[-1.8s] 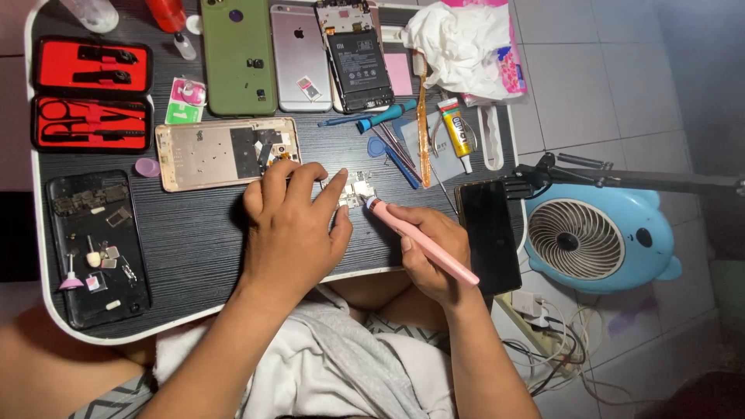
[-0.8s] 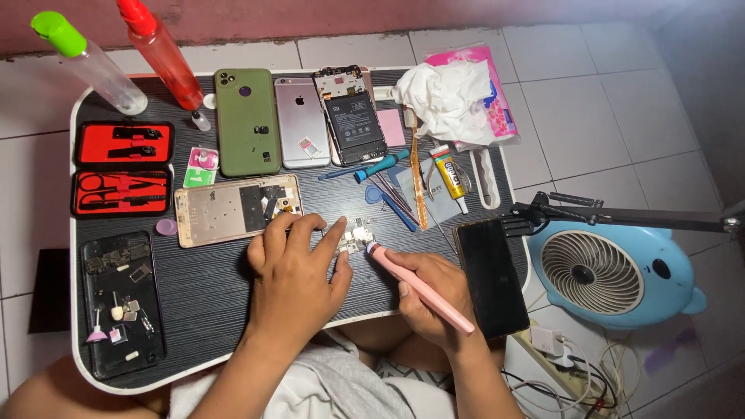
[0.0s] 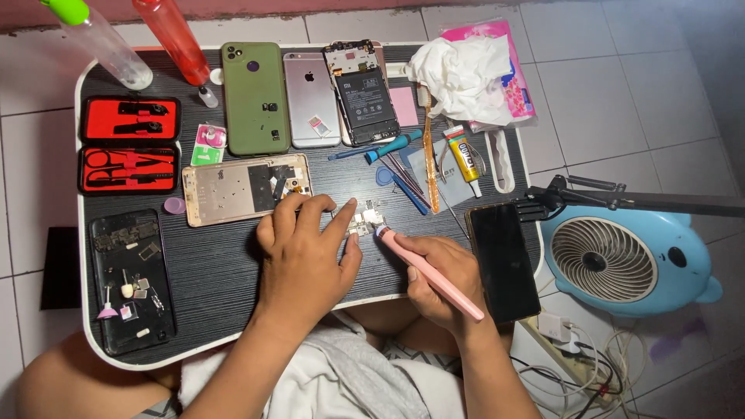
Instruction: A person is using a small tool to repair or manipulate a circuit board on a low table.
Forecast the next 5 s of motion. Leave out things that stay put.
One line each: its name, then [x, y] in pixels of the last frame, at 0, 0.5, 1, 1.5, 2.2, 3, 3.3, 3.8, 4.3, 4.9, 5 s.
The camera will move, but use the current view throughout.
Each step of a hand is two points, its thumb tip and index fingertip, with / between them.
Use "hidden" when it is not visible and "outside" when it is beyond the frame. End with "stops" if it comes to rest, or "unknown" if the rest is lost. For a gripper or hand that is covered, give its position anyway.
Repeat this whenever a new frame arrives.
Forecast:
left hand: [352, 233]/[355, 206] [353, 233]/[355, 206] [353, 235]/[357, 206] [354, 235]/[357, 207] [354, 235]/[357, 207] [353, 235]/[357, 207] [353, 235]/[356, 207] [357, 247]/[361, 219] [405, 280]/[402, 266] stops
right hand: [410, 273]/[399, 242] [408, 273]/[397, 245] [403, 270]/[397, 248] [398, 263]/[396, 248] [400, 262]/[398, 249] [401, 264]/[398, 249] [401, 262]/[399, 248] [407, 272]/[398, 246] [404, 279]/[399, 244] stops

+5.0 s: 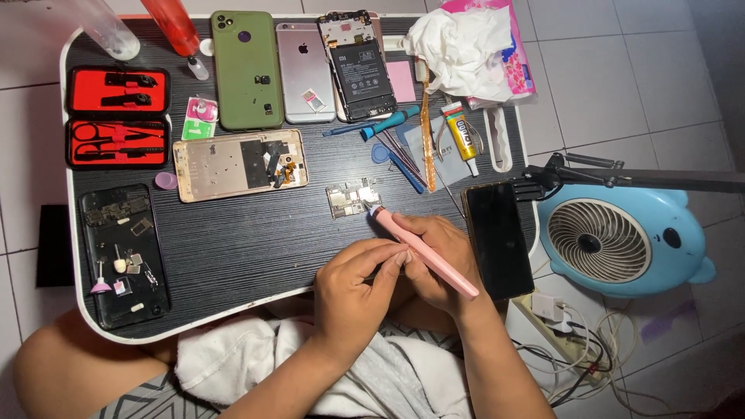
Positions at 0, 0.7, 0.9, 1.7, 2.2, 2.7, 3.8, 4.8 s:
left hand: [399, 261]/[402, 248] [400, 252]/[399, 251] [402, 251]/[399, 252] [357, 219]/[351, 204] [352, 209]/[356, 183] stops
right hand: [402, 260]/[396, 225] [402, 259]/[397, 221] [405, 257]/[397, 222] [398, 244]/[398, 221] [397, 239]/[394, 219] stops

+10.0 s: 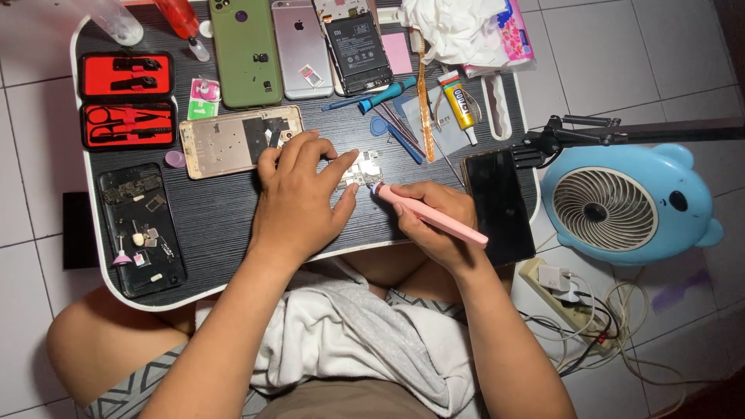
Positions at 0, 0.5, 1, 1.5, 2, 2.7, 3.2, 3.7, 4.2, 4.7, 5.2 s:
pink pen-shaped rotary tool: [430, 213] [429, 211] [417, 233] [400, 241] [402, 241] [415, 234] [408, 237] stops
right hand: [396, 207]/[393, 194] [395, 206]/[391, 193] [391, 220]/[394, 204] [377, 219]/[382, 205] [380, 221]/[384, 207] [390, 216]/[394, 205] [391, 234]/[388, 206] [388, 231]/[382, 208] [383, 223]/[385, 207] stops

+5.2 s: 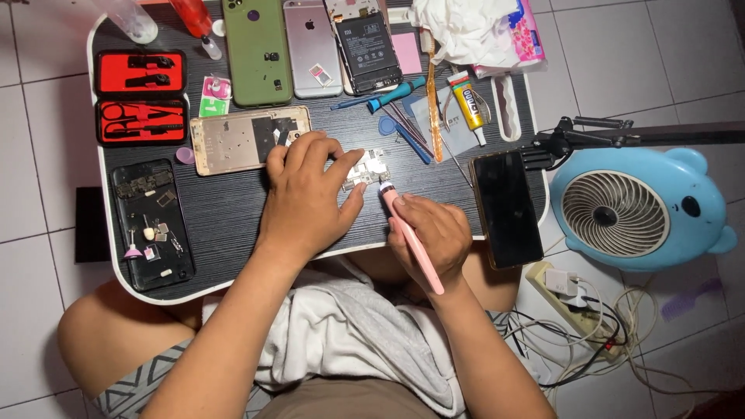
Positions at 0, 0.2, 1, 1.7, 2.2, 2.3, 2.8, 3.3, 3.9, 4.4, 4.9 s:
pink pen-shaped rotary tool: [412, 237] [414, 235] [417, 234] [418, 234] [419, 233] [420, 232] [420, 232] [428, 226] stops
right hand: [392, 220]/[395, 204] [392, 217]/[395, 203] [396, 217]/[400, 204] [395, 217]/[401, 204] [397, 214]/[403, 203] [398, 213]/[404, 201] [398, 212]/[403, 198] [396, 202]/[404, 184] [392, 196]/[399, 187] stops

